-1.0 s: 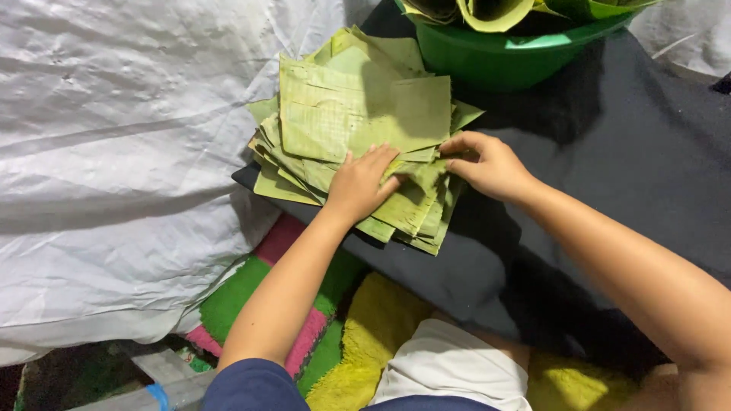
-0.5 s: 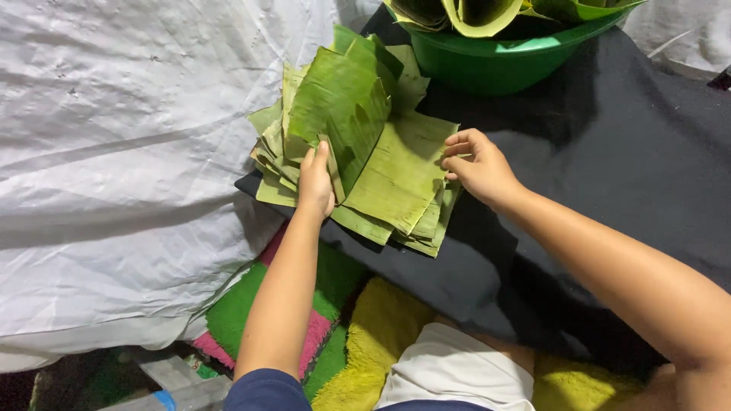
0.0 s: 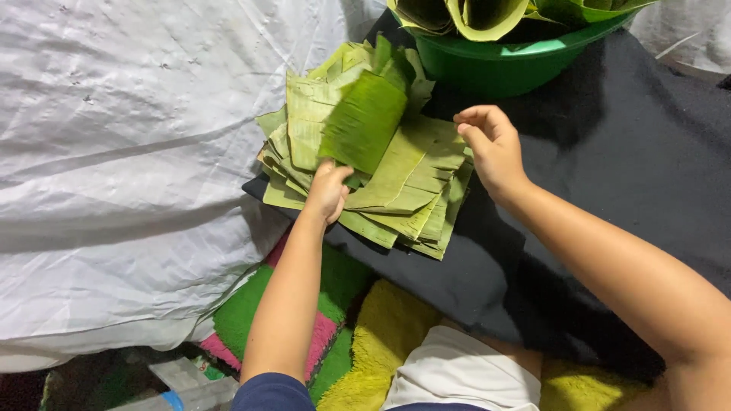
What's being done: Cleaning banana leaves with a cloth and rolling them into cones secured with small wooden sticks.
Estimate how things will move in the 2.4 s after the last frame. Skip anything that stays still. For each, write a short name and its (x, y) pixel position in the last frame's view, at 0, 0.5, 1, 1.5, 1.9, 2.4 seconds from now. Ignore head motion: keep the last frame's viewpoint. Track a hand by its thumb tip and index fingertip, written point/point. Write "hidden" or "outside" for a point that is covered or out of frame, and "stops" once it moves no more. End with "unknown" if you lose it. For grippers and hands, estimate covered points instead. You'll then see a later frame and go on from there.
green rectangular banana leaf: hidden (420, 141) (420, 141) (442, 147) (444, 157) (679, 225)
bunch of pale banana leaf sheets: (352, 114) (348, 123) (348, 115) (359, 131) (349, 119) (359, 121)
left hand: (351, 169)/(334, 158) (347, 157)/(328, 142) (359, 164)/(354, 147) (412, 184)/(419, 176) (421, 174)/(402, 167) (553, 238)/(560, 204)
right hand: (462, 128)/(460, 114) (453, 163)/(452, 146) (436, 157)/(437, 151) (419, 156)/(423, 162) (457, 157)/(446, 154) outside

